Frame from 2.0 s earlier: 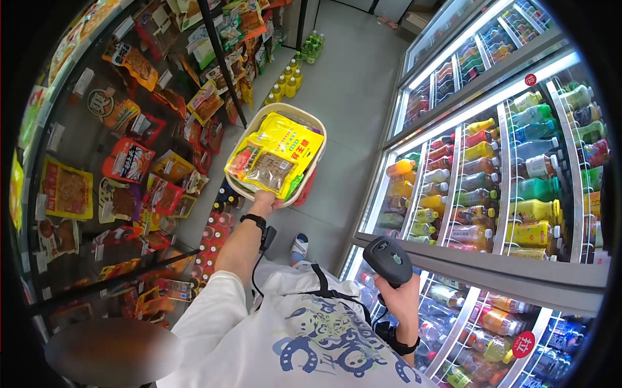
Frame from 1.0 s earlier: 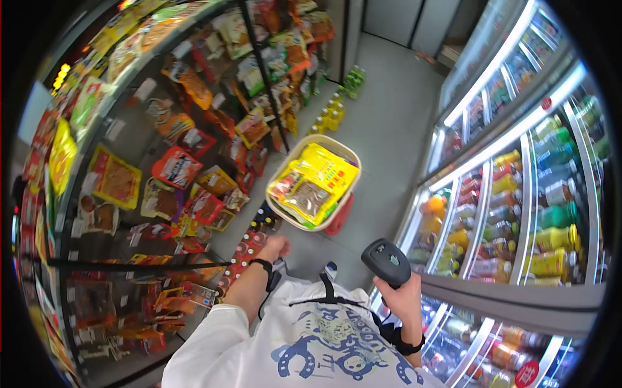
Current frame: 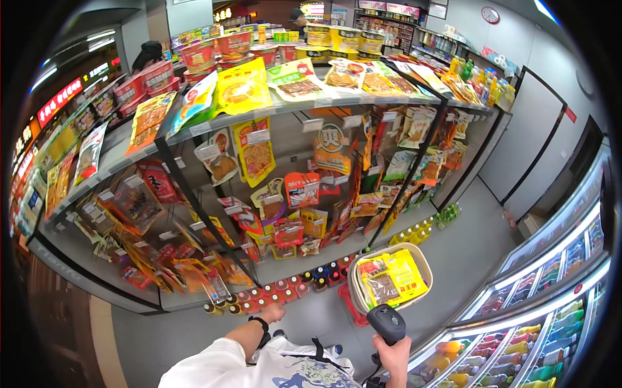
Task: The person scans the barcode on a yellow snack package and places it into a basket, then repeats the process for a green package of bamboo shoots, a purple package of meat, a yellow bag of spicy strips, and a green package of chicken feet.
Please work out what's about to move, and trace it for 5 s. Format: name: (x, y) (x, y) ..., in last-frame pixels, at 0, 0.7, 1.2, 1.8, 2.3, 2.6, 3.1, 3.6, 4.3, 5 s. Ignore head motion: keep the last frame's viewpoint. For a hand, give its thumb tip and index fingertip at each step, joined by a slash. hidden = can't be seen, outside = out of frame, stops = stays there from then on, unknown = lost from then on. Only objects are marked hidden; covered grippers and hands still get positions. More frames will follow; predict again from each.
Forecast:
black handheld barcode scanner: (387, 324) (274, 305) (235, 306) (258, 308) (359, 320) (428, 321) (451, 319) (452, 307) (508, 268) (512, 256)
left hand: (282, 312)/(282, 315) (237, 338)/(238, 340) (237, 355)/(237, 357) (238, 339)/(240, 341) (267, 338)/(269, 342) (302, 337)/(303, 338) (316, 321)/(316, 326) (385, 325)/(385, 324) (401, 289)/(396, 283) (402, 297)/(395, 294)
right hand: (377, 337)/(379, 335) (270, 322)/(276, 312) (231, 323)/(240, 313) (254, 326)/(262, 316) (356, 336)/(360, 328) (423, 334)/(425, 329) (442, 329)/(443, 328) (446, 317)/(448, 315) (505, 273)/(503, 272) (508, 260)/(507, 260)

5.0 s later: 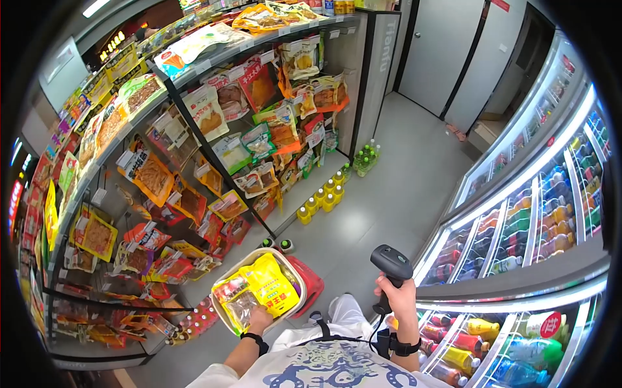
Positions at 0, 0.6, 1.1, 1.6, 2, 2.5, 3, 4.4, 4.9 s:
black handheld barcode scanner: (392, 265) (410, 176) (416, 154) (408, 128) (396, 107) (391, 98) (399, 84) (400, 89) (392, 88)
left hand: (269, 315)/(265, 310) (282, 304)/(278, 303) (305, 280)/(303, 280) (305, 255)/(306, 257) (310, 201)/(312, 201) (314, 196)/(314, 195) (327, 179)/(327, 180) (333, 198)/(334, 201) (335, 201)/(336, 204)
right hand: (381, 278)/(382, 274) (406, 186)/(405, 186) (414, 162)/(413, 164) (405, 134)/(405, 137) (393, 112)/(394, 115) (389, 103)/(389, 105) (398, 90)/(396, 89) (400, 95)/(398, 94) (393, 94)/(391, 93)

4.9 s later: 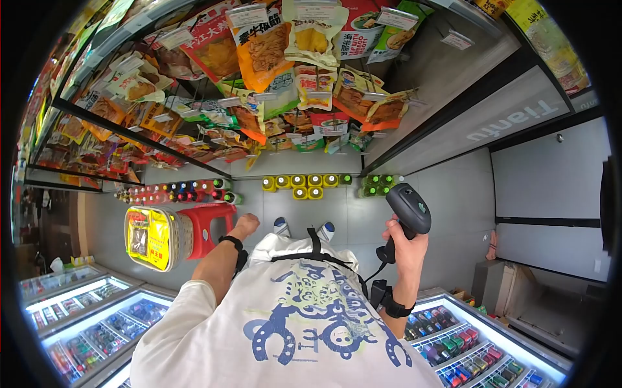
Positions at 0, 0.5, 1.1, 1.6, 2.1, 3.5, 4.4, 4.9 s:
black handheld barcode scanner: (408, 210) (424, 220) (399, 254) (364, 269) (366, 266) (359, 263) stops
left hand: (254, 225)/(255, 227) (266, 219)/(266, 223) (275, 217)/(275, 215) (325, 187)/(325, 184) (334, 174)/(339, 165) (328, 146)/(326, 144) (355, 143)/(350, 133) unknown
right hand: (391, 223)/(395, 215) (407, 229)/(411, 222) (388, 258)/(389, 255) (354, 272)/(355, 269) (358, 268)/(358, 267) (353, 263)/(352, 262) (358, 258)/(358, 257) unknown

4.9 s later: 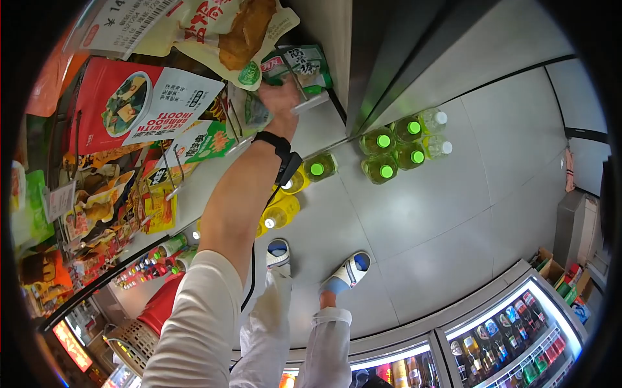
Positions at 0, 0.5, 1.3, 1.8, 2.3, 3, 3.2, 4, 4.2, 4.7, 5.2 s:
green and silver snack package: (304, 93) (311, 121) (308, 330) outside hidden hidden hidden hidden hidden hidden hidden

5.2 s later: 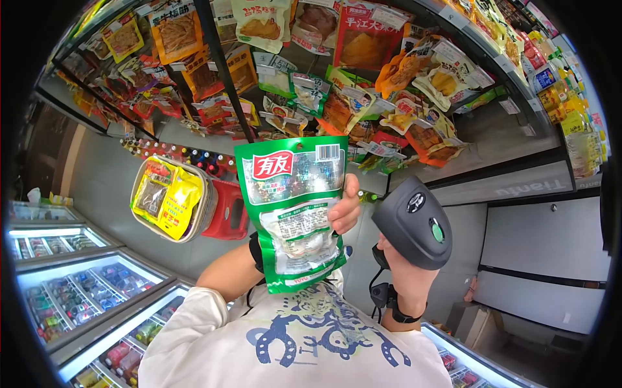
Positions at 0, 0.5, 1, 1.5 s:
black handheld barcode scanner: (412, 225) (402, 209) (395, 212) (393, 220)
left hand: (301, 180)/(351, 192) (297, 188)/(350, 191) stops
right hand: (386, 238)/(392, 222) (378, 224)/(375, 205) (369, 234)/(371, 207) (364, 243)/(367, 217)

